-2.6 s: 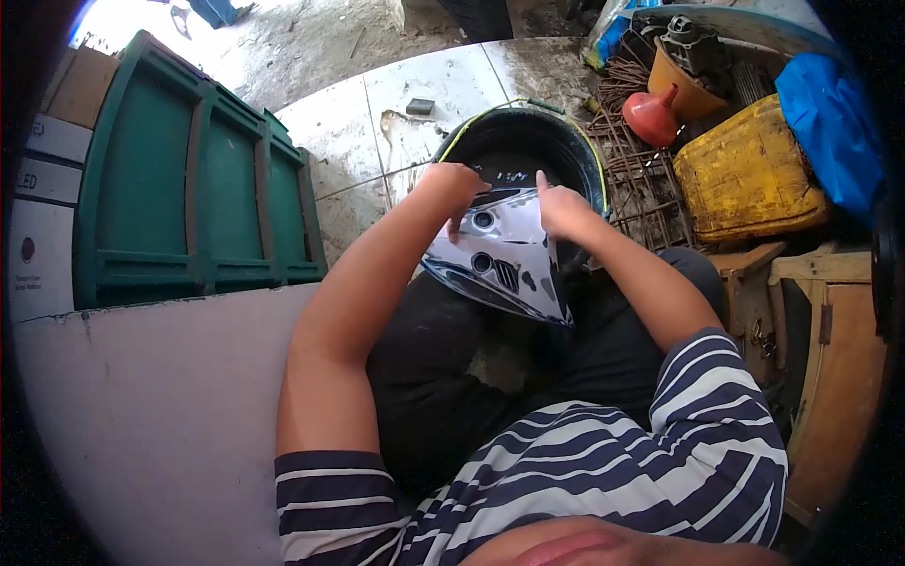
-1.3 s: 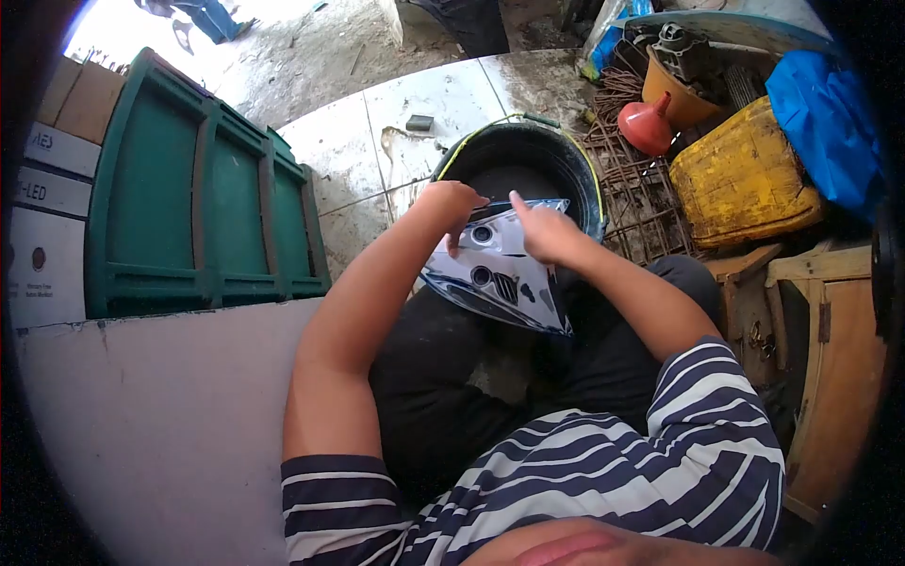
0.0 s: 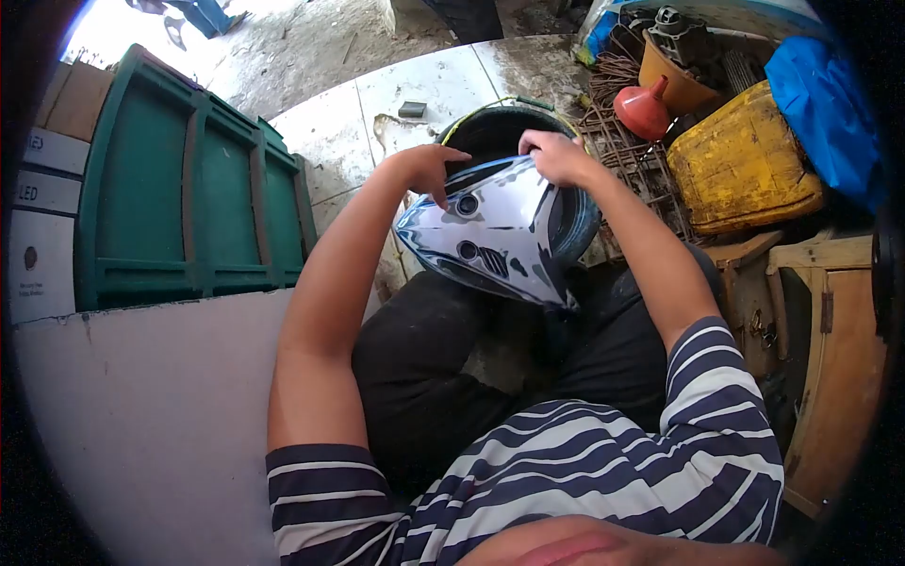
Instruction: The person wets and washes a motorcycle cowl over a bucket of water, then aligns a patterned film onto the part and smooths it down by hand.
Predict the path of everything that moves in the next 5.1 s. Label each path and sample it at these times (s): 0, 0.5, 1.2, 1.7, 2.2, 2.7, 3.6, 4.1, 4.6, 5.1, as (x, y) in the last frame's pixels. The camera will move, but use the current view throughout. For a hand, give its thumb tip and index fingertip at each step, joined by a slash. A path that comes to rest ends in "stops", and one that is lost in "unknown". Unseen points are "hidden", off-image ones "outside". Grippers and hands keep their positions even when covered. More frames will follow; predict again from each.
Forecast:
silver-grey triangular motorcycle cowl: (495, 231) (506, 183) stops
left hand: (437, 209)/(469, 157) (453, 163)/(465, 128) (468, 177)/(466, 148) (461, 189)/(465, 150) (458, 193)/(463, 151) (459, 193)/(467, 148) stops
right hand: (537, 157)/(523, 153) (536, 109)/(525, 108) (530, 150)/(514, 141) (528, 137)/(513, 118) (539, 134)/(528, 129) (516, 154)/(505, 141) (526, 140)/(525, 126) (514, 153)/(505, 142) (542, 129)/(537, 120) (518, 151)/(513, 139)

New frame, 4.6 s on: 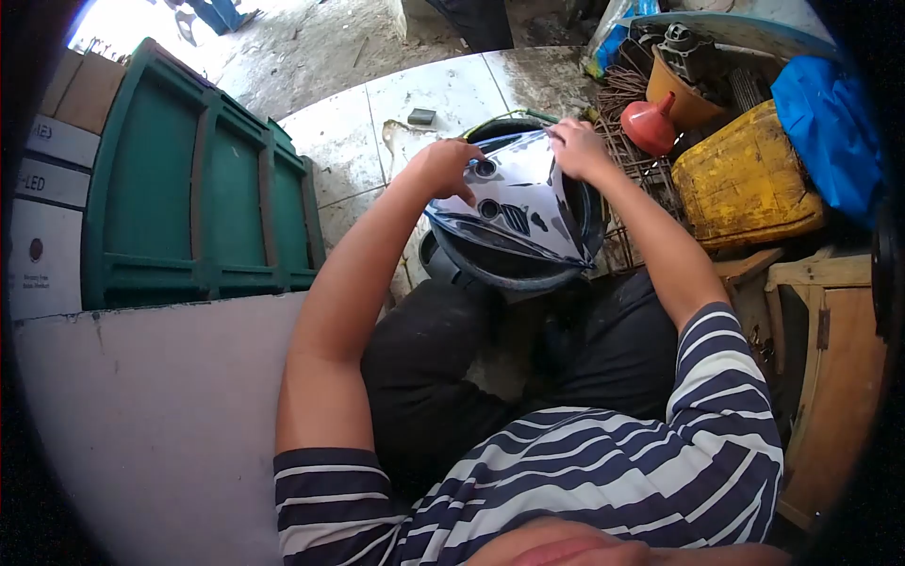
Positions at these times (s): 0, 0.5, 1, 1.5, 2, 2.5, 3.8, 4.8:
right hand: (551, 142)/(546, 134) (527, 164)/(522, 152) (543, 149)/(537, 140) (541, 151)/(536, 141) (530, 161)/(526, 151) (545, 146)/(542, 137) stops

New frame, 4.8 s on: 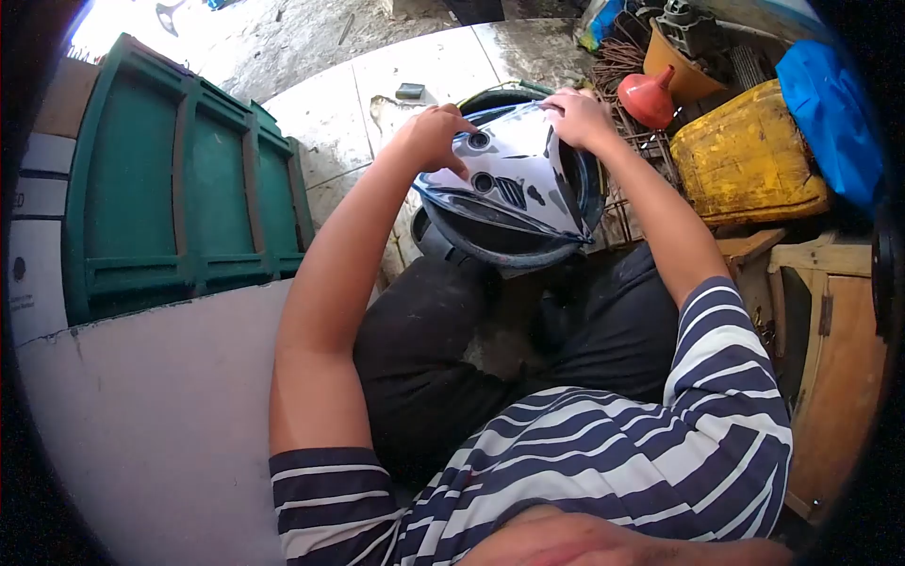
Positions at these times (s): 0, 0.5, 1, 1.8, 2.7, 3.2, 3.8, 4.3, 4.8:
right hand: (545, 113)/(538, 108) (516, 139)/(509, 128) (543, 117)/(537, 110) (544, 118)/(535, 111) (518, 137)/(509, 126) (551, 113)/(546, 105) (531, 130)/(522, 127) (531, 126)/(524, 122) (546, 115)/(538, 110)

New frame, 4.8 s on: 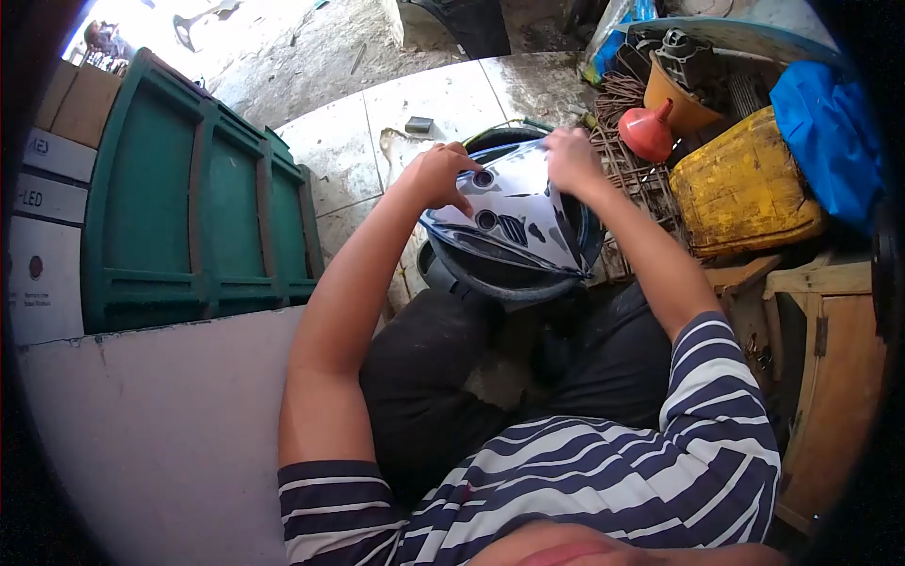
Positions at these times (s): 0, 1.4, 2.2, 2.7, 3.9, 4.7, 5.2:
right hand: (547, 153)/(541, 148) (553, 149)/(543, 146) (544, 156)/(541, 152) (525, 172)/(519, 164) (552, 147)/(550, 150) (538, 159)/(542, 158) (530, 168)/(523, 159)

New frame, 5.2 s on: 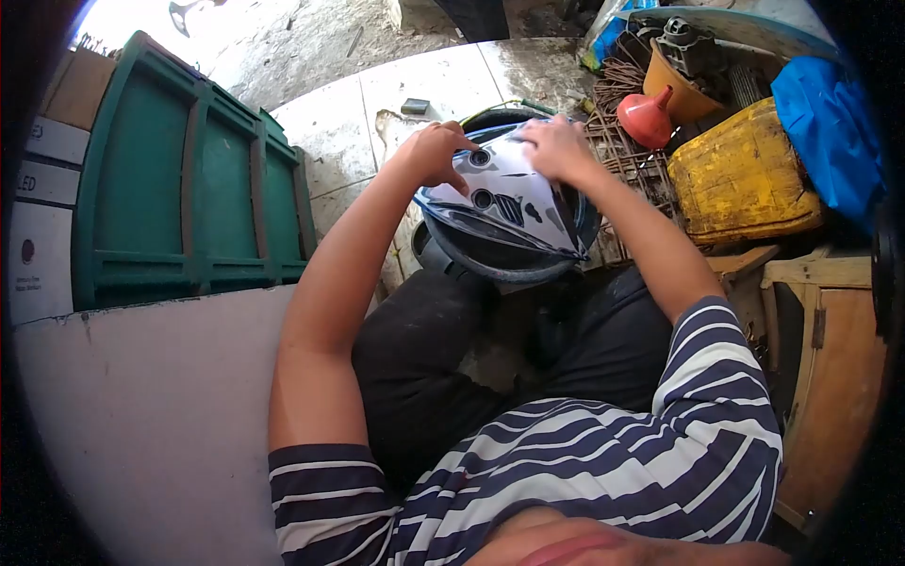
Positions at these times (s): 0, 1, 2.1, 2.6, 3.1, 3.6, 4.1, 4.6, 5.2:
right hand: (527, 148)/(521, 139) (510, 152)/(526, 136) (531, 145)/(535, 134) (528, 148)/(524, 136) (547, 137)/(543, 135) (543, 137)/(538, 136) (517, 154)/(512, 146) (547, 135)/(536, 130) (513, 156)/(507, 153)

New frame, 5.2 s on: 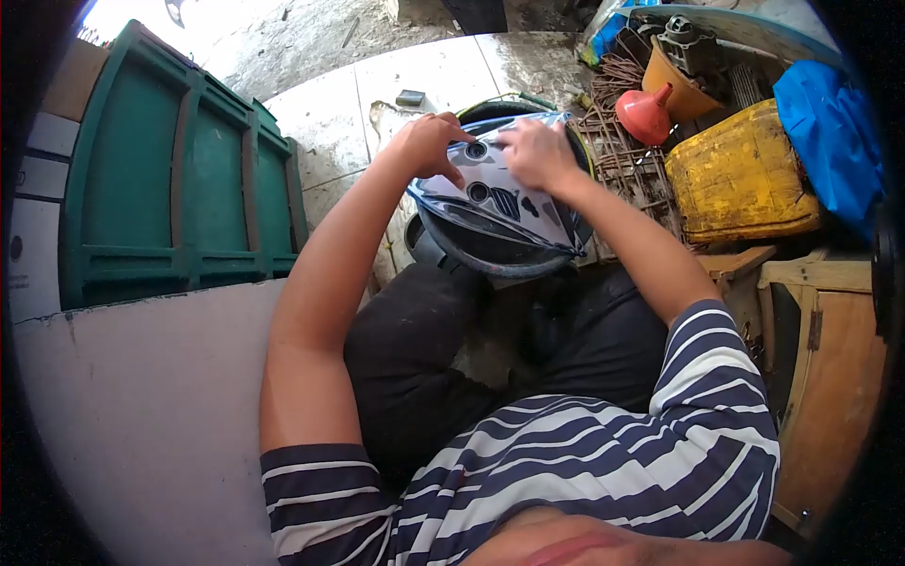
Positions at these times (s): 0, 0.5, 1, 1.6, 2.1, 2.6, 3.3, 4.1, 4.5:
right hand: (511, 149)/(504, 145) (542, 125)/(538, 125) (539, 128)/(532, 123) (518, 141)/(509, 136) (540, 129)/(536, 125) (519, 141)/(516, 138) (520, 145)/(515, 139) (508, 150)/(501, 145) (520, 144)/(515, 141)

